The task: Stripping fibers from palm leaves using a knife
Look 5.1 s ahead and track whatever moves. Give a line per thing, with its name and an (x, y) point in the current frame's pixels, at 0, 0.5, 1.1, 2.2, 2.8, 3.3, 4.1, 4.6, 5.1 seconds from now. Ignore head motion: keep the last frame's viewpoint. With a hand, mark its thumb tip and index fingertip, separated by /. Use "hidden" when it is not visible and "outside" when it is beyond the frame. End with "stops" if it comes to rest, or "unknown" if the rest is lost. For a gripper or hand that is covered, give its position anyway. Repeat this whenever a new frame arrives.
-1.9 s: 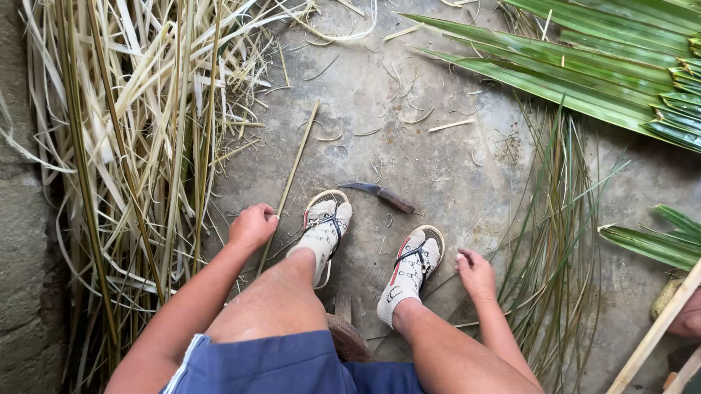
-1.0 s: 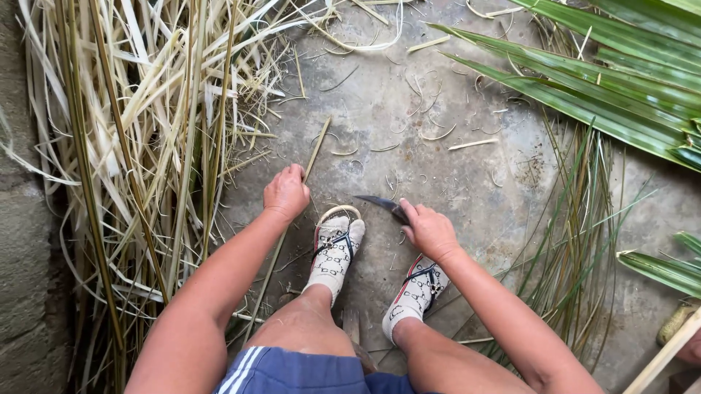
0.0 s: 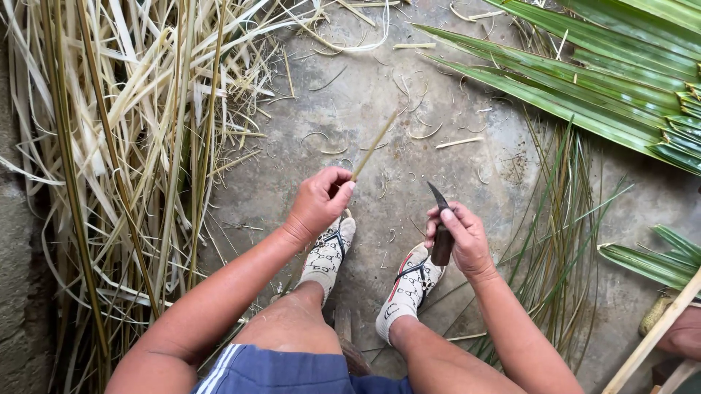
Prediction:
small knife with brown wooden handle: (445, 219) (405, 227) (468, 202) (406, 229) (489, 208) (397, 240) (482, 199) (455, 220) (408, 243)
long thin yellow-green palm strip: (343, 190) (379, 211) (370, 215) (378, 210) (352, 223) (376, 213) (366, 229) (359, 205) (384, 217)
left hand: (351, 183)/(352, 179) (377, 211)/(390, 215) (369, 218)/(376, 224) (376, 213)/(382, 220) (349, 226)/(358, 228) (374, 215)/(378, 231) (366, 231)/(375, 235) (359, 207)/(366, 203) (385, 213)/(390, 222)
right hand: (443, 212)/(430, 213) (400, 207)/(386, 191) (463, 174)/(452, 157) (392, 211)/(386, 194) (489, 188)/(476, 174) (388, 220)/(380, 205) (482, 167)/(475, 172) (453, 195)/(436, 194) (396, 222)/(384, 203)

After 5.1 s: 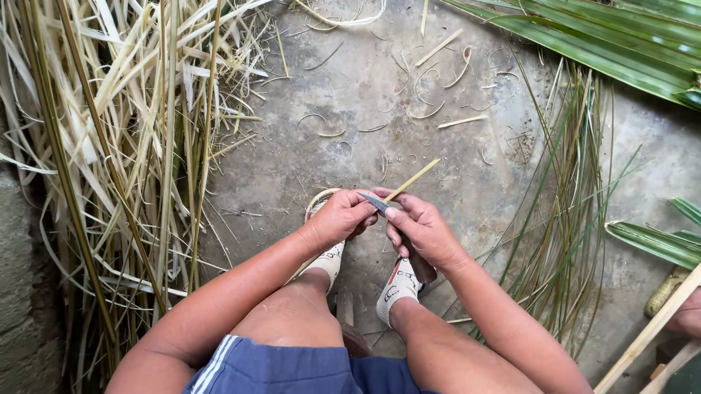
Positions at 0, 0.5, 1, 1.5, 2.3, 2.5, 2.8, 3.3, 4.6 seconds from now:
small knife with brown wooden handle: (403, 232) (420, 214) (405, 233) (432, 211) (415, 222) (398, 227) (403, 223) (481, 188) (419, 216)
left hand: (377, 203)/(383, 211) (375, 206)/(381, 218) (381, 209)/(379, 219) (377, 209)/(382, 221) (372, 199)/(380, 195) (377, 204)/(381, 201) (378, 202)/(383, 197) (366, 206)/(368, 198) (377, 209)/(382, 204)
right hand: (388, 212)/(376, 191) (410, 193)/(397, 178) (390, 215)/(380, 189) (421, 187)/(413, 164) (404, 204)/(395, 179) (386, 207)/(376, 186) (391, 203)/(381, 184) (483, 157)/(476, 137) (409, 192)/(400, 183)

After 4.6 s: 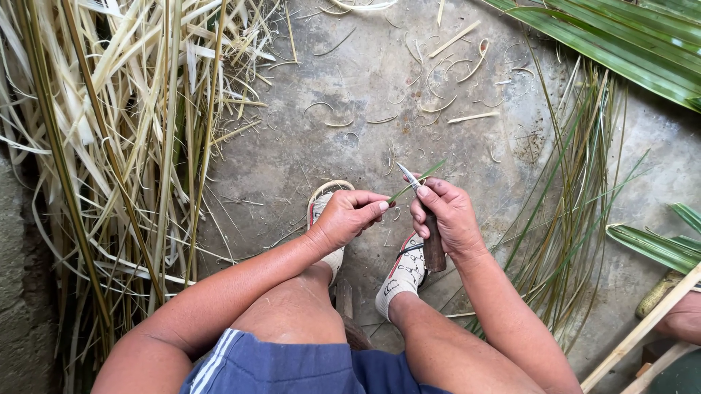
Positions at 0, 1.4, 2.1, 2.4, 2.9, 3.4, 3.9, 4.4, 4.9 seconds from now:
small knife with brown wooden handle: (428, 214) (472, 189) (417, 214) (497, 178) (417, 216) (472, 185) (419, 215) (452, 196) (413, 217)
long thin yellow-green palm strip: (389, 201) (387, 202) (385, 199) (377, 199) (391, 195) (380, 193) (388, 195) (375, 193) (382, 194)
left hand: (384, 205)/(389, 200) (379, 202)/(389, 207) (382, 197)/(391, 204) (372, 200)/(382, 201) (386, 198)/(393, 194) (378, 196)/(382, 190) (386, 198)/(389, 195) (372, 191)/(382, 195) (378, 193)/(384, 201)
right hand: (419, 189)/(410, 180) (470, 158)/(461, 139) (407, 189)/(399, 174) (497, 141)/(489, 132) (405, 190)/(398, 180) (470, 154)/(462, 137) (410, 191)/(402, 183) (448, 167)/(443, 148) (400, 192)/(392, 179)

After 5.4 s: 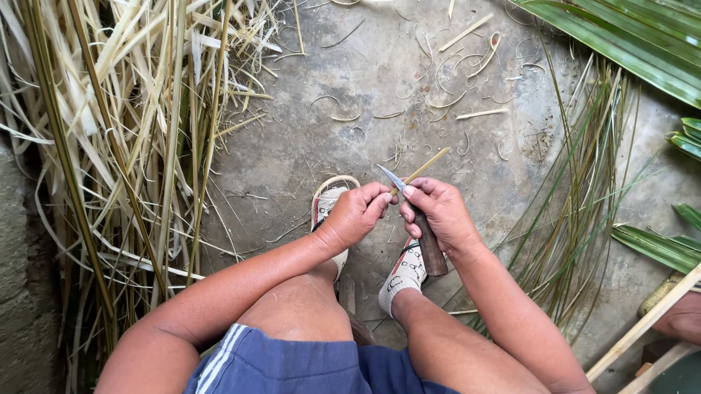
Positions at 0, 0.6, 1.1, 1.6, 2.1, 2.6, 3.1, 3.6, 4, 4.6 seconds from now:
small knife with brown wooden handle: (419, 214) (515, 169) (410, 219) (437, 209) (532, 170) (415, 222) (437, 207) (449, 210) (418, 222) (430, 213)
long thin yellow-green palm strip: (392, 194) (371, 200) (389, 192) (394, 194) (376, 204) (394, 194) (394, 197) (387, 185) (398, 192) (397, 197)
left hand: (389, 195)/(393, 203) (369, 202)/(373, 211) (384, 193)/(388, 202) (391, 196)/(397, 204) (371, 206)/(378, 215) (392, 198)/(394, 207) (393, 202)/(393, 209) (382, 185)/(390, 184) (396, 188)/(403, 189) (396, 196)/(398, 201)
right hand: (405, 189)/(399, 187) (518, 145)/(510, 140) (397, 197)/(388, 185) (423, 181)/(421, 179) (533, 133)/(525, 130) (403, 197)/(399, 189) (425, 180)/(423, 177) (439, 183)/(434, 161) (408, 201)/(398, 179) (417, 190)/(407, 178)

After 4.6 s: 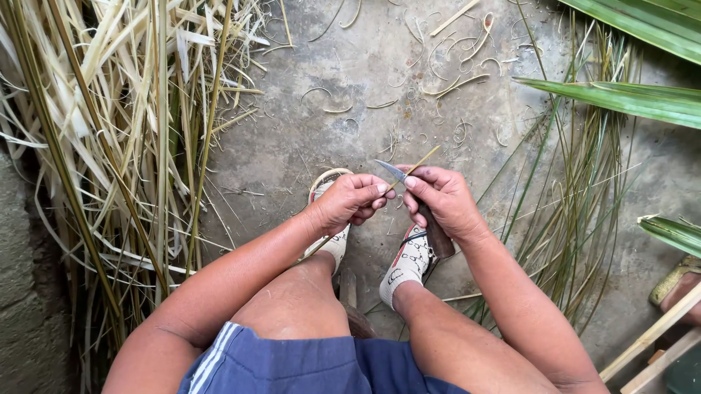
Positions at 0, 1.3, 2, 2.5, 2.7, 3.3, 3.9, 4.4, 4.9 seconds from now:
small knife with brown wooden handle: (421, 204) (438, 190) (415, 207) (430, 203) (441, 198) (444, 198) (470, 178) (414, 209) (456, 183)
long thin yellow-green palm strip: (388, 188) (383, 185) (385, 172) (395, 186) (392, 189) (387, 175) (392, 197) (390, 178) (386, 180)
left hand: (386, 187)/(388, 193) (379, 186)/(385, 186) (380, 171)/(388, 166) (393, 184)/(398, 185) (389, 187)/(396, 187) (384, 175)/(389, 171) (390, 195)/(396, 197) (387, 178)/(394, 177) (383, 183)/(387, 182)
right hand: (407, 180)/(396, 169) (432, 161)/(426, 152) (404, 188)/(396, 159) (418, 180)/(406, 164) (428, 171)/(416, 155) (434, 174)/(429, 142) (466, 150)/(454, 132) (406, 190)/(396, 169) (448, 151)/(440, 127)

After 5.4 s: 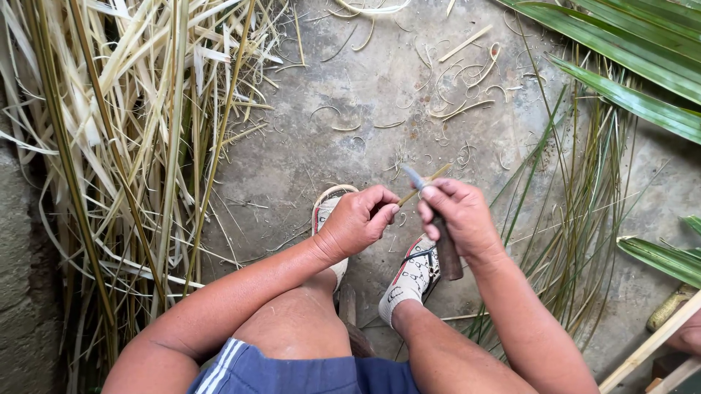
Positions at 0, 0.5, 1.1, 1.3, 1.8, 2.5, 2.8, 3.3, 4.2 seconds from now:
small knife with brown wooden handle: (436, 217) (548, 172) (431, 224) (506, 188) (448, 232) (452, 237) (453, 241) (446, 211) (441, 218)
long thin yellow-green palm strip: (396, 205) (378, 210) (396, 205) (383, 215) (392, 199) (398, 174) (399, 175) (417, 197) (412, 210)
left hand: (395, 206)/(397, 207) (375, 214)/(377, 215) (394, 208)/(396, 209) (379, 216)/(381, 217) (388, 202)/(395, 188) (406, 165)/(412, 159) (403, 168)/(409, 163) (422, 193)/(425, 187) (419, 210)/(422, 210)
right hand: (426, 190)/(420, 185) (557, 139)/(546, 130) (419, 198)/(415, 196) (508, 152)/(498, 145) (431, 223)/(434, 198) (447, 224)/(444, 215) (446, 225)/(441, 221) (442, 211)/(448, 180) (433, 223)/(430, 198)

